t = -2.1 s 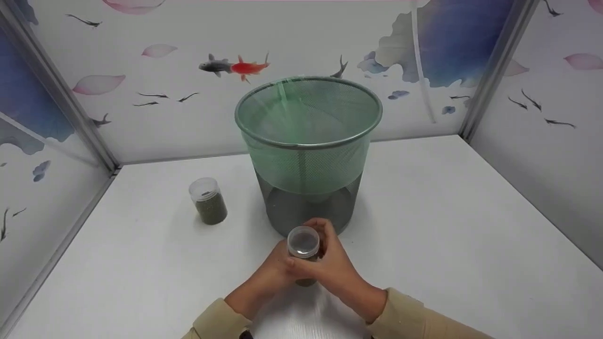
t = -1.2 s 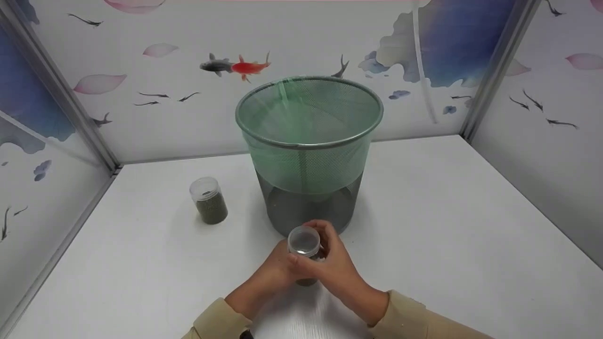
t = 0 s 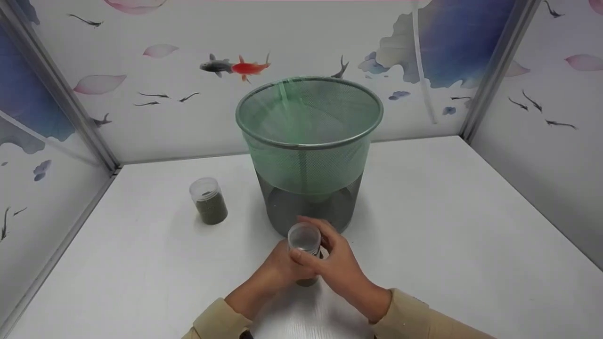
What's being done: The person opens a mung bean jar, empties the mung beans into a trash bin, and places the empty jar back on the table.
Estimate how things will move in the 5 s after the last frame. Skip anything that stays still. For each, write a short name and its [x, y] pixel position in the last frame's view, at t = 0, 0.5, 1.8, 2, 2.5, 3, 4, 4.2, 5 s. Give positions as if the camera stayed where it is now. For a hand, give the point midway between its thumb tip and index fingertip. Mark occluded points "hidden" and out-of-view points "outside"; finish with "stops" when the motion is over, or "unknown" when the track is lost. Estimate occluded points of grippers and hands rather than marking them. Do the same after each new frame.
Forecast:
clear plastic jar lid: [304, 238] [314, 229] [354, 238] [359, 235] [366, 231] stops
right hand: [299, 233] [306, 223] [349, 245] [356, 242] [365, 235] [367, 229] [375, 208] [388, 180] [362, 134]

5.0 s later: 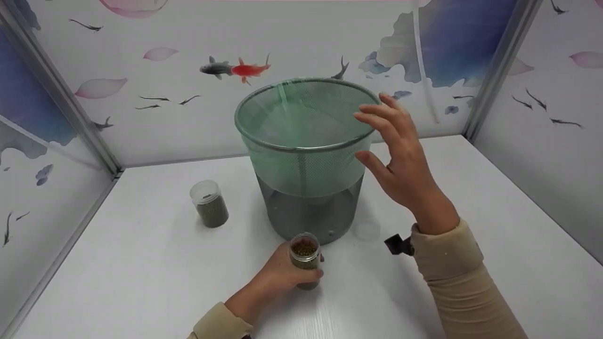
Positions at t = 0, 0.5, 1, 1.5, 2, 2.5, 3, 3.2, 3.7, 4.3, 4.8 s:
clear mung bean jar: [305, 264] [306, 264] [297, 250] [247, 220] [205, 166] [202, 123] [220, 97] [228, 98] [234, 96] stops
left hand: [326, 262] [326, 262] [317, 245] [269, 210] [228, 156] [225, 114] [242, 99] [246, 102] [251, 101] stops
right hand: [361, 136] [344, 148] [346, 148] [346, 154] [347, 157] stops

